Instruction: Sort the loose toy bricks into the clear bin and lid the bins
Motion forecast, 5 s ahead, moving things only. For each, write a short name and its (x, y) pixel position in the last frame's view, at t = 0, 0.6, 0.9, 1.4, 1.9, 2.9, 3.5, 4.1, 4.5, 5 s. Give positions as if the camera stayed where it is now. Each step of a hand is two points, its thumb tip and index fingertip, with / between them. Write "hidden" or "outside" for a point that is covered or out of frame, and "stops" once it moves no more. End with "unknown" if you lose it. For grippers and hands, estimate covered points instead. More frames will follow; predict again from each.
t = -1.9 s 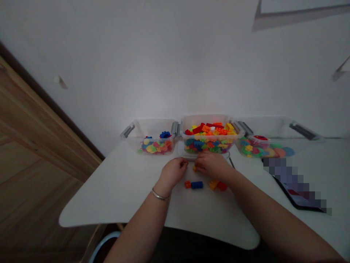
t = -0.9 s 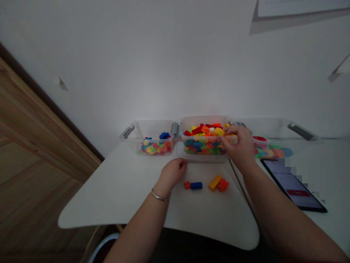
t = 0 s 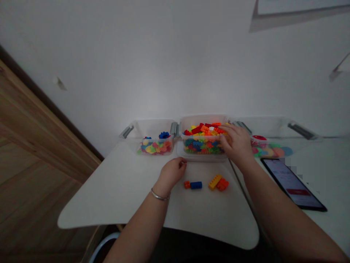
blue toy brick: (196, 185) (194, 185) (194, 181) (203, 177) (198, 172) (194, 132) stops
small orange square brick: (186, 185) (186, 185) (186, 185) (186, 185) (186, 185) (186, 185) (186, 185) (192, 177) (227, 140) hidden
right hand: (221, 136)/(218, 129) (192, 185)/(187, 182) (194, 184)/(188, 184) (202, 180)/(197, 173) (198, 177)/(193, 170) (204, 147)/(204, 133) (192, 184)/(186, 182) (196, 181)/(192, 180) (220, 139)/(220, 136) (234, 130)/(233, 129)

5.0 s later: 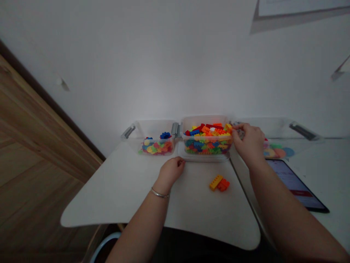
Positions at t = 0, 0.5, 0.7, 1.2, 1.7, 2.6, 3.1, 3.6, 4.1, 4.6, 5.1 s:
long yellow toy brick: (215, 182) (215, 182) (215, 182) (215, 182) (204, 174) (201, 175) (203, 147) (230, 124) hidden hidden hidden
orange toy brick: (225, 183) (225, 183) (225, 183) (225, 183) (225, 183) (225, 183) (225, 183) (225, 183) (225, 183) (225, 183) (219, 175)
orange toy brick: (221, 187) (221, 187) (221, 187) (221, 187) (221, 187) (221, 187) (221, 187) (221, 187) (221, 187) (221, 187) (216, 178)
right hand: (234, 131)/(234, 129) (227, 136)/(227, 127) (219, 158)/(215, 154) (216, 183)/(215, 170) (205, 177)/(204, 171) (206, 175)/(206, 171) (208, 151)/(205, 145) (232, 130)/(234, 133) (225, 134)/(225, 124) (220, 171)/(215, 164) (219, 182)/(215, 176)

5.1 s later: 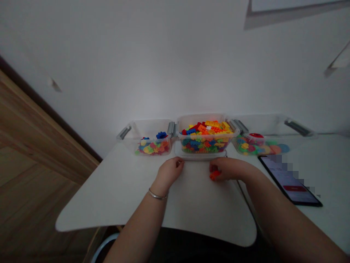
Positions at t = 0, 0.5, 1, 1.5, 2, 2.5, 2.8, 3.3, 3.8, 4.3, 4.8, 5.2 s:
orange toy brick: (216, 173) (203, 167) (209, 146) (228, 130) hidden hidden hidden hidden hidden hidden hidden hidden
orange toy brick: (213, 177) (198, 169) (194, 169) (193, 167) (195, 162) (193, 161) (220, 140) hidden hidden hidden hidden hidden
clear bin of toy bricks: (205, 136) (205, 136) (205, 136) (205, 136) (205, 136) (205, 136) (205, 136) (205, 136) (205, 136) (205, 137) (209, 150) (209, 166)
left hand: (182, 163)/(184, 164) (196, 171)/(196, 165) (193, 172)/(195, 171) (194, 169)/(194, 165) (196, 162)/(193, 159) (193, 159)/(190, 156) (189, 157)/(189, 158) (188, 158)/(189, 159) (186, 159)/(188, 160) (181, 157)/(184, 155) (158, 147)/(163, 139) (173, 164)/(176, 155)
right hand: (216, 180)/(212, 174) (202, 172)/(198, 168) (209, 151)/(211, 147) (228, 134)/(227, 124) (198, 162)/(193, 157) (195, 161)/(190, 159) (212, 138)/(213, 137) (199, 138)/(197, 135) (213, 140)/(214, 136) (214, 139)/(213, 137) (223, 161)/(224, 160) (223, 186)/(222, 186)

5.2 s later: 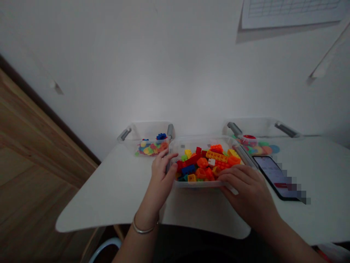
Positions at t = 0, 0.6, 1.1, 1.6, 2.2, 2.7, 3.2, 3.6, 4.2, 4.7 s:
clear bin of toy bricks: (207, 164) (209, 180) (207, 180) (206, 179) (204, 177) (204, 178) (203, 178) (203, 178) (197, 177) (174, 178)
left hand: (173, 163)/(176, 155) (176, 176)/(182, 167) (170, 187)/(182, 164) (169, 186)/(179, 162) (167, 179)/(171, 158) (166, 180)/(177, 163) (166, 180)/(177, 165) (165, 179)/(176, 164) (207, 201)/(208, 179) (160, 185)/(165, 173)
right hand: (219, 182)/(218, 182) (223, 205)/(217, 199) (206, 189)/(186, 186) (205, 164)/(189, 161) (195, 178)/(179, 179) (231, 182)/(217, 175) (212, 171)/(207, 172) (214, 169)/(203, 159) (227, 146)/(221, 141) (220, 155)/(215, 152)

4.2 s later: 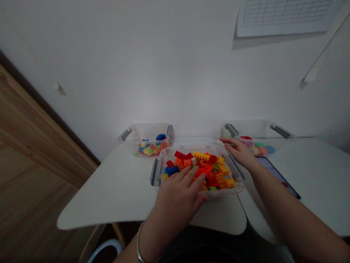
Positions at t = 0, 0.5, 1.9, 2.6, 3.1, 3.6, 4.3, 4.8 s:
clear bin of toy bricks: (196, 172) (174, 174) (167, 172) (170, 173) (200, 181) (208, 196) (209, 195) (210, 199)
white lid with grey handle: (196, 143) (196, 144) (196, 142) (223, 138) (221, 160) (210, 156) (211, 158) (214, 168)
left hand: (206, 195)/(206, 175) (161, 181)/(166, 170) (199, 193)/(200, 176) (136, 174)/(137, 157) (170, 180)/(158, 157) (178, 187)/(152, 162) (173, 180)/(164, 158) (176, 181)/(177, 169)
right hand: (225, 145)/(219, 141) (218, 154)/(214, 151) (220, 148)/(218, 145) (251, 150)/(262, 146) (264, 167)/(278, 168) unknown

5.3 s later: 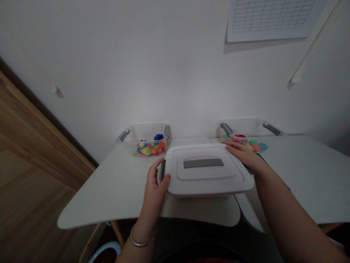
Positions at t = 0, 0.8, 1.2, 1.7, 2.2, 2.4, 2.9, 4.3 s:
clear bin of toy bricks: (203, 199) (205, 204) (203, 197) (202, 196) (198, 192) (199, 191) (152, 189) (148, 188)
white lid with grey handle: (206, 167) (206, 171) (203, 166) (202, 166) (199, 163) (183, 163) (158, 162) (159, 162)
white lid with grey handle: (190, 142) (190, 142) (190, 142) (190, 142) (190, 142) (190, 142) (190, 142) (212, 134)
left hand: (166, 172)/(164, 161) (168, 175)/(162, 158) (170, 170)/(161, 154) (170, 167)/(164, 151) unknown
right hand: (225, 146)/(221, 145) (234, 169)/(236, 150) (230, 166)/(226, 146) (234, 161)/(228, 147) (227, 156)/(227, 145) (216, 156)/(214, 145) (201, 155)/(196, 149) (245, 148)/(245, 149)

